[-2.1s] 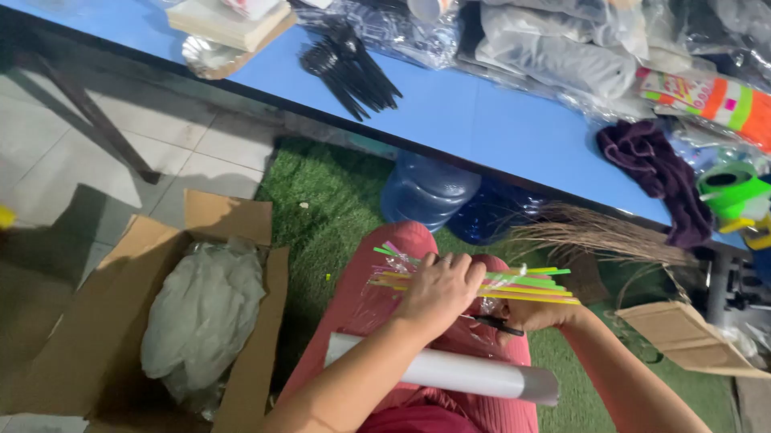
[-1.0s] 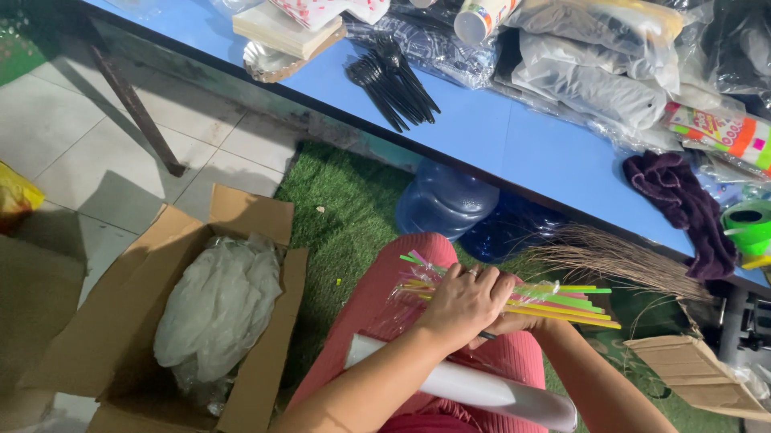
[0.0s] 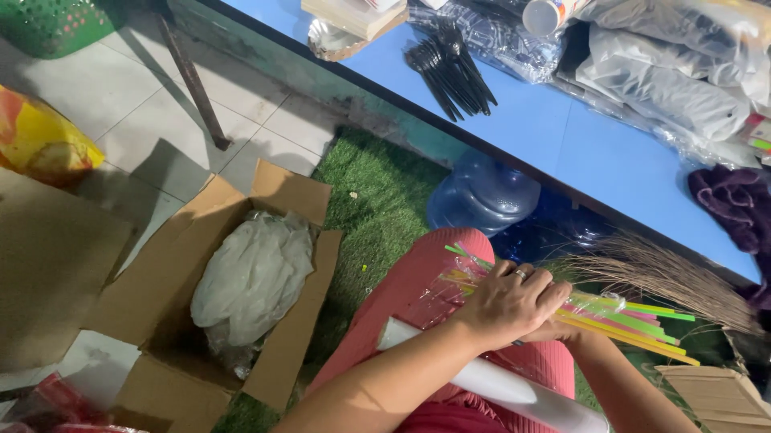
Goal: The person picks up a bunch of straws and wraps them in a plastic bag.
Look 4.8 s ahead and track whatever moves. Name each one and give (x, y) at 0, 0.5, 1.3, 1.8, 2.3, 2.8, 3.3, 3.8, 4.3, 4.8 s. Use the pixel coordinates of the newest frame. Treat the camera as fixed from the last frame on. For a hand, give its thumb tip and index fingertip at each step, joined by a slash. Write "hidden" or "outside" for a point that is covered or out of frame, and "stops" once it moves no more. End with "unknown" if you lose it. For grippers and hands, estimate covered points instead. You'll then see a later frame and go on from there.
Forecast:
bunch of colorful straws: (566, 303) (570, 306) (588, 323) (569, 304) (525, 261) (521, 238) (453, 190) (490, 234) (512, 219) (533, 221)
clear plastic wrap sheet: (506, 301) (507, 300) (544, 311) (551, 292) (482, 252) (507, 228) (477, 209) (513, 259) (543, 247) (554, 246)
red and black scissors: (518, 343) hidden hidden hidden (655, 187) (697, 198) stops
white roll of cling film: (492, 380) (492, 380) (492, 380) (492, 380) (492, 380) (484, 359) (687, 155) stops
left hand: (551, 304)/(562, 286) (554, 309)/(564, 293) (574, 318)/(589, 305) (542, 294)/(558, 276) (506, 261)/(519, 239) (511, 235)/(521, 213) (482, 193)/(469, 173) (512, 230)/(504, 213) (541, 229)/(530, 213) (565, 227)/(554, 209)
right hand: (510, 317)/(504, 287) (506, 328)/(501, 297) (435, 289)/(433, 264) (622, 288)/(611, 260) (650, 218)/(665, 175) (515, 378)/(496, 343) (662, 177)/(700, 137) (678, 194)/(713, 160) (559, 324)/(598, 305) (621, 320)/(597, 307)

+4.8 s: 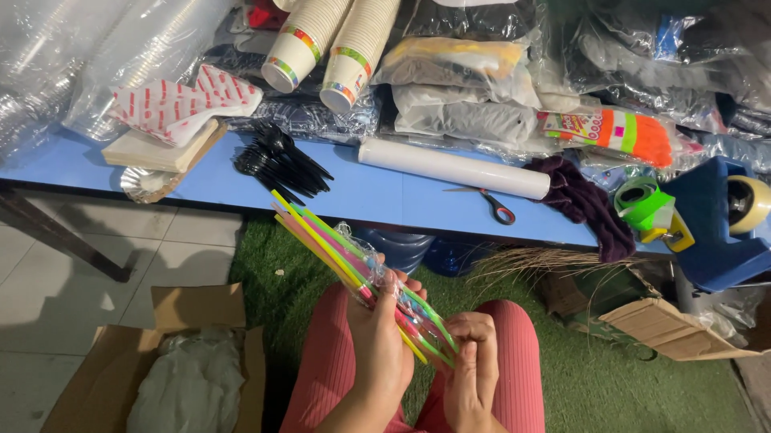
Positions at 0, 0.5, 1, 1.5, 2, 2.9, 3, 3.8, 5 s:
bunch of colorful straws: (364, 279) (365, 274) (414, 291) (396, 299) (403, 343) (383, 336) (382, 336) (377, 347) (332, 369)
clear plastic wrap sheet: (392, 295) (389, 295) (416, 299) (401, 313) (422, 361) (404, 355) (403, 355) (394, 351) (356, 337)
left hand: (389, 277)/(381, 258) (399, 284)/(394, 272) (427, 313)/(417, 286) (412, 321)/(405, 307) (424, 374)/(423, 355) (401, 373)/(398, 333) (400, 373)/(397, 334) (388, 380)/(386, 345) (337, 384)/(336, 364)
right hand: (472, 341)/(453, 333) (460, 351)/(461, 329) (426, 304)/(427, 294) (407, 318)/(436, 288) (423, 227)/(390, 224) (424, 296)/(400, 300) (418, 305)/(397, 309) (415, 270)/(414, 277) (393, 287)/(388, 283)

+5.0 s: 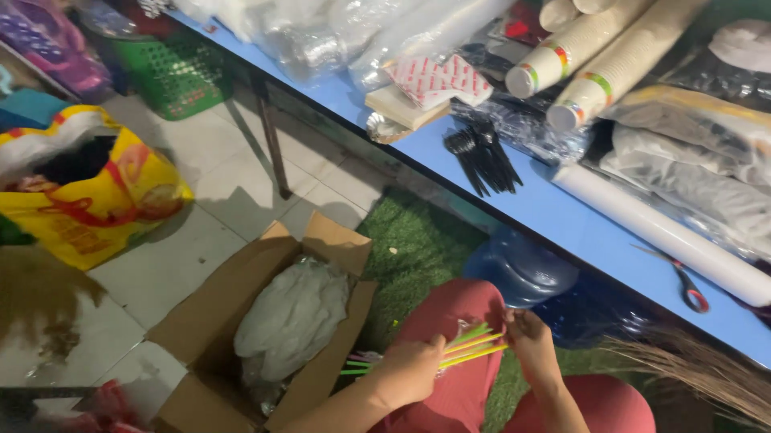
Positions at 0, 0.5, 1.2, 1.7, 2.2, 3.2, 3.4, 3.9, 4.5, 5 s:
bunch of colorful straws: (431, 356) (431, 361) (417, 363) (413, 363) (420, 377) (469, 361) (481, 367) (483, 358) (464, 369) (459, 351)
clear plastic wrap sheet: (458, 343) (450, 345) (445, 346) (446, 355) (455, 366) (465, 374) (473, 389) (484, 383) (472, 389) (457, 380)
left hand: (430, 372)/(436, 354) (434, 357)/(430, 356) (424, 358)/(422, 355) (413, 366)/(422, 347) (427, 385)/(430, 352) (459, 399)/(481, 359) (472, 404)/(492, 368) (491, 386)/(510, 360) (476, 386)/(482, 376) (460, 366)/(462, 376)
right hand: (508, 318)/(504, 312) (459, 335)/(442, 316) (484, 321)/(481, 317) (514, 351)/(510, 354) (534, 376)/(523, 369) (561, 346)/(580, 320) (575, 322)/(552, 284) (556, 364)/(563, 340) (527, 351)/(530, 347) (489, 376)/(510, 355)

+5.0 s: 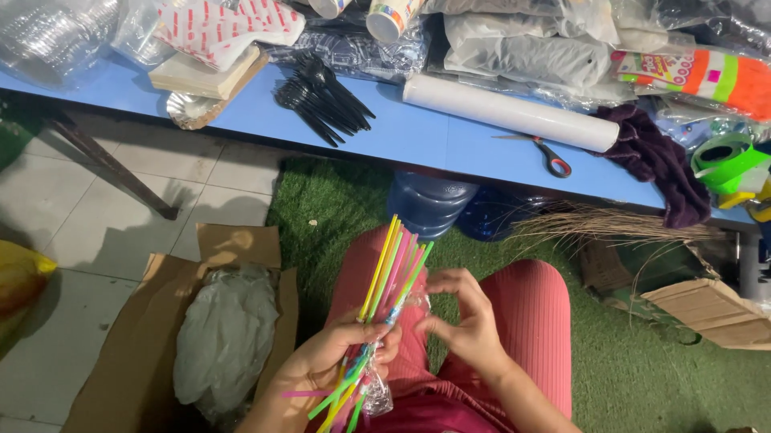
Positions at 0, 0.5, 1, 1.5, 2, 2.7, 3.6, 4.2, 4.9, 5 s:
bunch of colorful straws: (379, 315) (384, 336) (367, 338) (378, 339) (403, 346) (400, 319) (403, 317) (406, 318) stops
clear plastic wrap sheet: (388, 343) (396, 330) (378, 343) (381, 350) (393, 363) (380, 333) (378, 335) (372, 329) stops
left hand: (384, 330)/(391, 336) (393, 355)/(398, 340) (382, 350)/(390, 334) (394, 357)/(400, 338) (416, 361)/(416, 346) (359, 297)/(349, 325) (347, 356)/(340, 354) (339, 334)/(336, 328) (341, 320)/(336, 320) (341, 318)/(337, 319)
right hand: (418, 323)/(430, 294) (458, 250)/(455, 250) (424, 286)/(423, 271) (396, 338)/(373, 299) (412, 341)/(386, 292) (413, 319)/(391, 277) (417, 313)/(394, 272) (416, 312)/(394, 279) (410, 325)/(382, 292) (409, 326)/(381, 294)

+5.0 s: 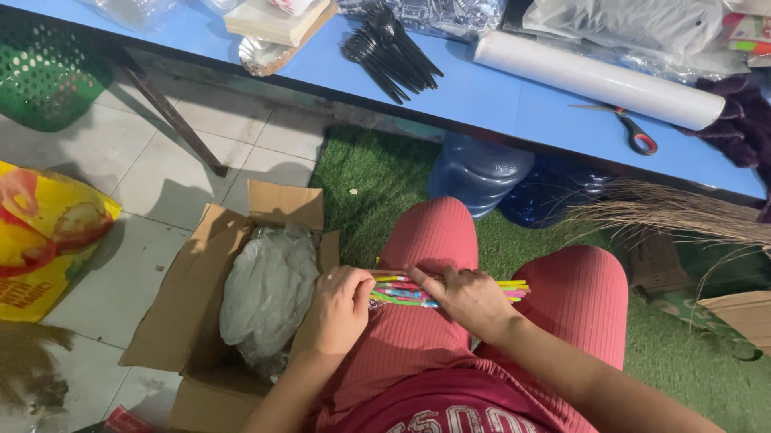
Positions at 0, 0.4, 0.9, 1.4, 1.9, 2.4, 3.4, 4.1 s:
clear plastic wrap sheet: (400, 295) (398, 291) (388, 294) (384, 296) (382, 294) (384, 290) (379, 278) (392, 287)
left hand: (372, 281)/(368, 282) (374, 269)/(370, 269) (361, 269)/(350, 260) (379, 310)/(369, 309) (363, 306)/(360, 313) (357, 295)/(359, 287) (350, 271)/(349, 268) (375, 273)/(373, 269)
right hand: (438, 297)/(412, 262) (441, 301)/(411, 268) (451, 301)/(396, 287) (450, 306)/(399, 288) (454, 304)/(401, 285) (448, 310)/(399, 286) (460, 303)/(404, 290) (455, 300)/(400, 288)

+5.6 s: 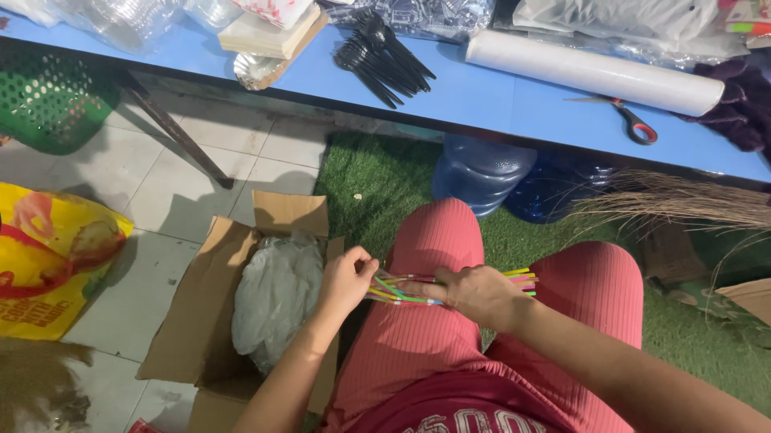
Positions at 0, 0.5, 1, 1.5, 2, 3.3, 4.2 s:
clear plastic wrap sheet: (395, 287) (405, 291) (412, 294) (410, 292) (413, 291) (448, 292) (444, 292)
left hand: (376, 258)/(369, 261) (397, 283)/(400, 277) (400, 269)/(397, 268) (399, 267)/(398, 267) (434, 283)/(411, 244) (442, 304)/(439, 262) (436, 304)/(438, 257)
right hand: (454, 298)/(402, 280) (456, 299)/(403, 285) (454, 300)/(409, 277) (449, 301)/(407, 274) (454, 298)/(425, 280) (504, 295)/(512, 269) (463, 313)/(465, 302)

